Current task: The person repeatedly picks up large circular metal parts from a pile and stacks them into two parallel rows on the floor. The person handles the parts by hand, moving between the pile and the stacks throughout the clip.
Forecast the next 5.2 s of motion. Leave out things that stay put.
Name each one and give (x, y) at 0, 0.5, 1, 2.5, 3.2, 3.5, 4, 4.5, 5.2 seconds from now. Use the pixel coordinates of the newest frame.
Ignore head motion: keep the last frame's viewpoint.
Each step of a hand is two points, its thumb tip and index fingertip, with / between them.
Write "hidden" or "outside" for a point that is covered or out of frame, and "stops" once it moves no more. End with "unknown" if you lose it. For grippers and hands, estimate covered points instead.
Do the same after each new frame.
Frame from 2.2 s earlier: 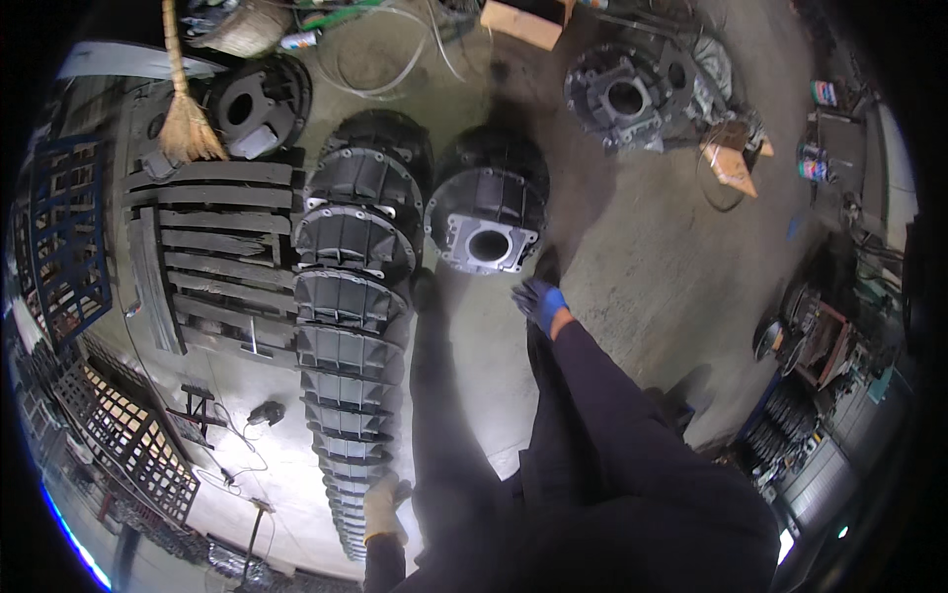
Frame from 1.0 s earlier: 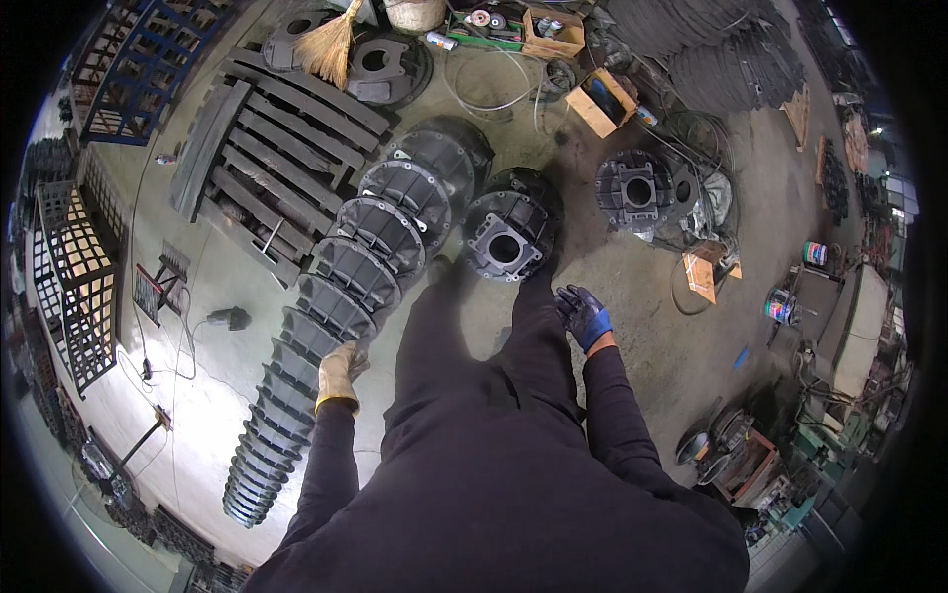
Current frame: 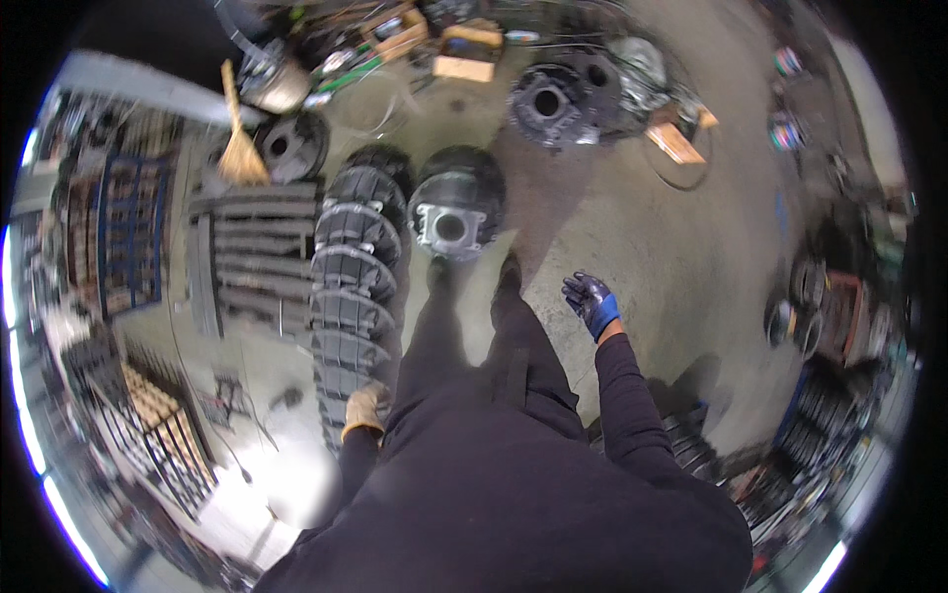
dark metal bell housing: hidden (624, 491) (624, 491) (616, 487) (621, 492) (631, 502) (638, 475) (643, 367) (641, 289)
dark metal bell housing: hidden (692, 477) (692, 477) (692, 477) (692, 481) (692, 480) (689, 477) (695, 499) (539, 492)
left hand: (381, 390)/(383, 388) (387, 276)/(388, 278) (536, 305)/(534, 308) (713, 451)/(712, 446) (692, 479)/(695, 479) (693, 478)/(698, 475) (700, 473)/(697, 470) (688, 517)/(691, 509) (521, 506)/(522, 494)
right hand: (585, 281)/(575, 277) (531, 433)/(527, 427) (485, 457)/(483, 449) (628, 481)/(620, 484) (632, 491)/(625, 489) (640, 505)/(632, 504) (653, 479)/(641, 474) (643, 381)/(639, 363) (643, 277)/(640, 273)

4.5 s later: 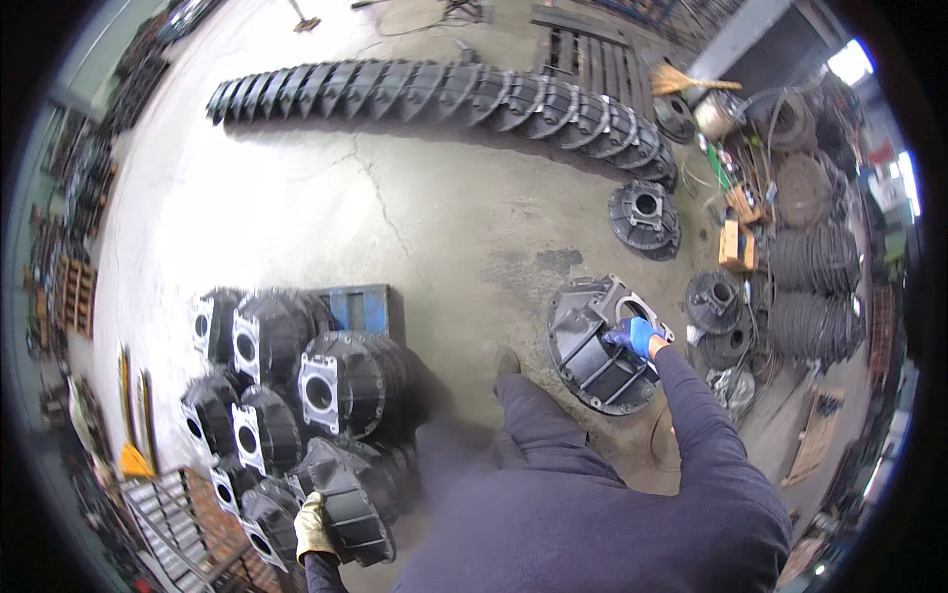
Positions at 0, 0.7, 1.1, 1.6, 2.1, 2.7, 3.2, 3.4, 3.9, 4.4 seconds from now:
dark metal bell housing: (606, 345) (652, 342) (652, 320) (675, 268) (646, 225) (614, 227) (603, 204) (596, 200) stops
dark metal bell housing: (345, 501) (454, 224) (560, 159) (622, 186) (610, 209) (620, 209) (628, 213) stops
left hand: (313, 494)/(324, 498) (445, 190)/(443, 203) (558, 128)/(553, 143) (629, 164)/(621, 177) (615, 200)/(613, 204) (619, 201)/(615, 204) (526, 88)/(534, 95) (498, 63)/(488, 67) (508, 69)/(498, 75) (512, 70)/(507, 73)
right hand: (606, 339)/(614, 337) (670, 338)/(664, 341) (668, 326)/(663, 327) (682, 288)/(675, 292) (646, 249)/(640, 249) (603, 249)/(599, 250) (598, 232)/(593, 225) (587, 227)/(588, 219) (581, 222)/(584, 222) (581, 218)/(587, 217)

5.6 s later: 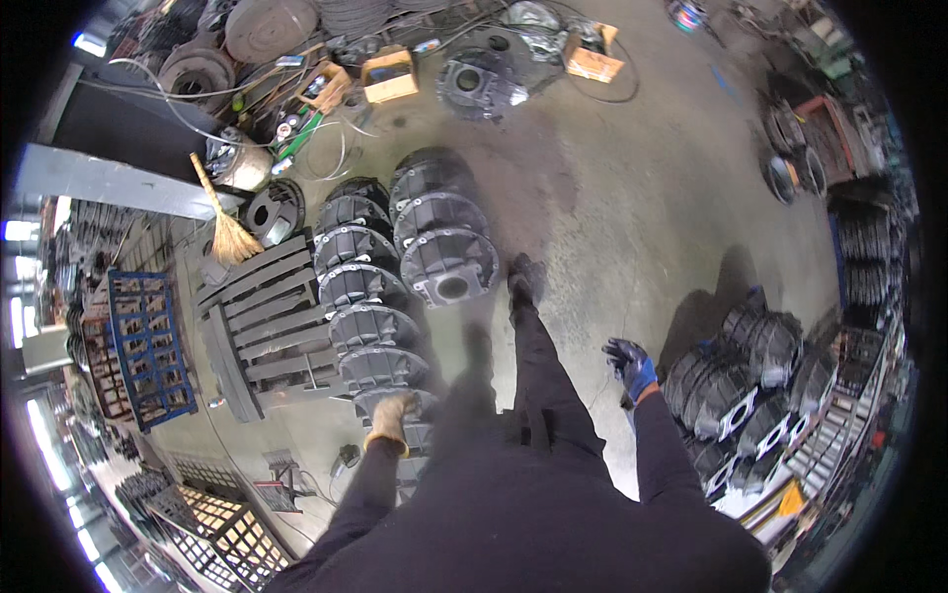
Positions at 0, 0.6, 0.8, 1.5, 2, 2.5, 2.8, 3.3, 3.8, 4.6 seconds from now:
dark metal bell housing: (813, 382) (813, 382) (813, 382) (813, 382) (813, 382) (813, 382) (813, 382) (813, 382) (811, 378) (821, 364)
left hand: (410, 410)/(410, 401) (457, 376)/(462, 371) (506, 373)/(504, 373) (614, 299)/(614, 299) (686, 280)/(680, 271) (741, 247)/(741, 246) (754, 235)/(752, 235) (776, 218)/(774, 215) (795, 205)/(789, 203) (814, 239)/(809, 241)
right hand: (622, 344)/(611, 343) (597, 485)/(592, 476) (599, 493)/(598, 483) (585, 475)/(581, 467) (650, 432)/(647, 427) (719, 407)/(716, 402) (737, 395)/(733, 390) (805, 373)/(799, 380) (812, 375)/(808, 385) (823, 374)/(819, 378)

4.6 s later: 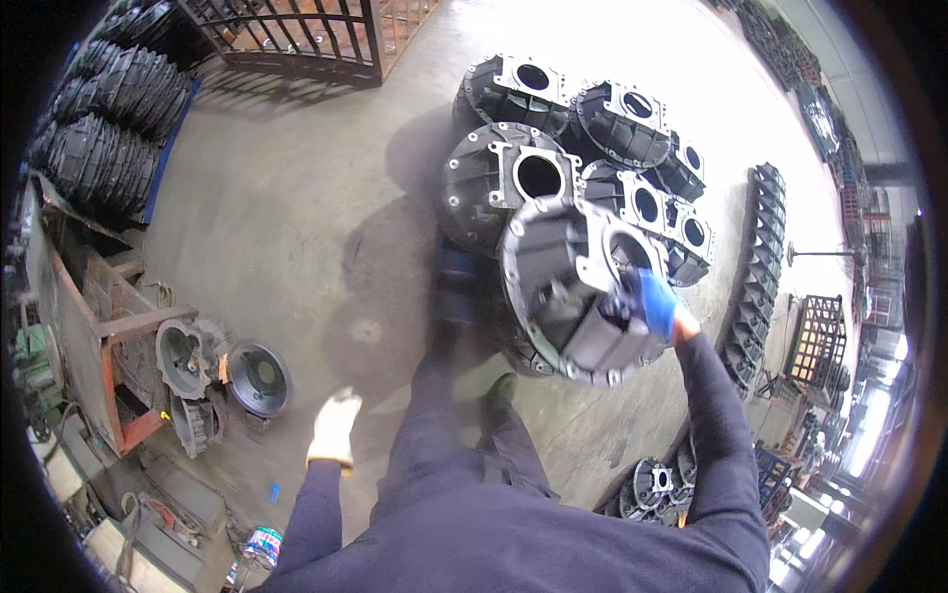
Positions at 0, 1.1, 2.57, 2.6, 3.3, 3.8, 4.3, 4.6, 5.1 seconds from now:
dark metal bell housing: (584, 291) (497, 514) (590, 532) (588, 533) (637, 522) (676, 505) (671, 477) (675, 481) (687, 472)
dark metal bell housing: (507, 181) (525, 200) (703, 394) (707, 400) (701, 462) (667, 464) (660, 469) stops
left hand: (357, 405)/(352, 391) (519, 209)/(516, 207) (706, 382)/(704, 380) (710, 389)/(709, 387) (701, 446)/(703, 450) (669, 458)/(664, 458) (661, 463)/(655, 459) (668, 451)/(661, 457) (772, 372)/(764, 378)
right hand: (613, 292)/(616, 290) (513, 523)/(505, 526) (590, 538)/(577, 541) (589, 538)/(575, 541) (623, 529)/(618, 527) (660, 510)/(660, 504) (656, 476)/(653, 470) (660, 478)/(654, 473) (669, 468)/(667, 464)

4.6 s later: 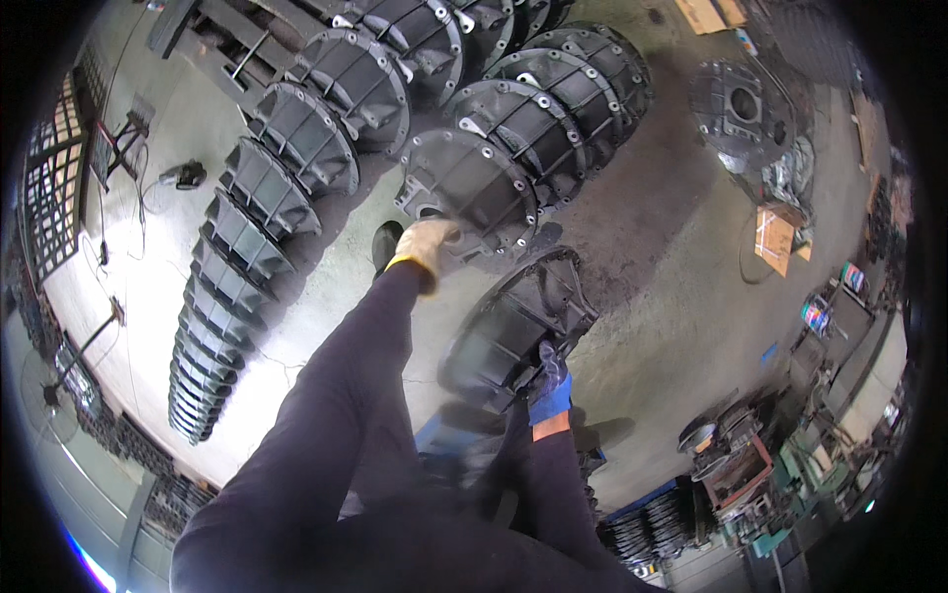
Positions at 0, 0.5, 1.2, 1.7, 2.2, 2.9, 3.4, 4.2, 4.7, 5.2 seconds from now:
dark metal bell housing: (518, 329) (470, 335) (424, 254) (418, 232) stops
left hand: (442, 245)/(456, 224) (217, 428)/(214, 398) (196, 430)/(202, 435) (184, 406)/(187, 409) (180, 389)/(186, 387) (191, 312)/(202, 302) (261, 346)/(270, 333) (566, 395)/(556, 381) (603, 385)/(598, 382) (618, 492)/(623, 481)
right hand: (547, 346)/(544, 337) (512, 342)/(502, 329) (454, 278)/(452, 260) (437, 263)/(438, 245) (412, 284)/(414, 266) (399, 473)/(399, 465) (409, 487)/(411, 477) (394, 480)/(397, 469) (432, 468)/(436, 461) (485, 488)/(482, 482)

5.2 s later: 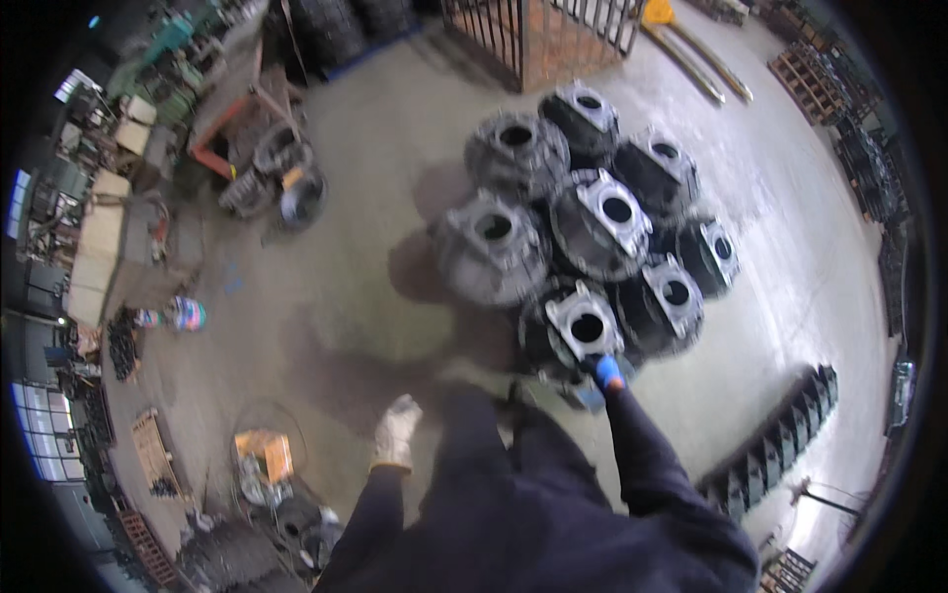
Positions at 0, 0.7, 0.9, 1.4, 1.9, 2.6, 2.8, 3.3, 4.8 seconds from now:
dark metal bell housing: (575, 329) (575, 344) (569, 343) (570, 345) (494, 494) (448, 548) (449, 551) (453, 551) (503, 552)
dark metal bell housing: (490, 248) (494, 244) (493, 247) (492, 251) (487, 242) (548, 300) (593, 369) (637, 505) (560, 537)
left hand: (418, 408)/(411, 397) (486, 266)/(489, 250) (482, 273)/(478, 254) (477, 270)/(482, 249) (483, 249)/(490, 235) (590, 313)/(570, 320) (630, 388)/(616, 385) (653, 529)/(647, 518) (570, 551)/(567, 543)
right hand: (581, 361)/(582, 359) (555, 357)/(565, 358) (552, 354)/(559, 359) (554, 359)/(564, 370) (481, 491)/(476, 501) (454, 555)/(446, 547) (455, 562)/(446, 552) (448, 563)/(443, 552) (494, 568)/(492, 556)

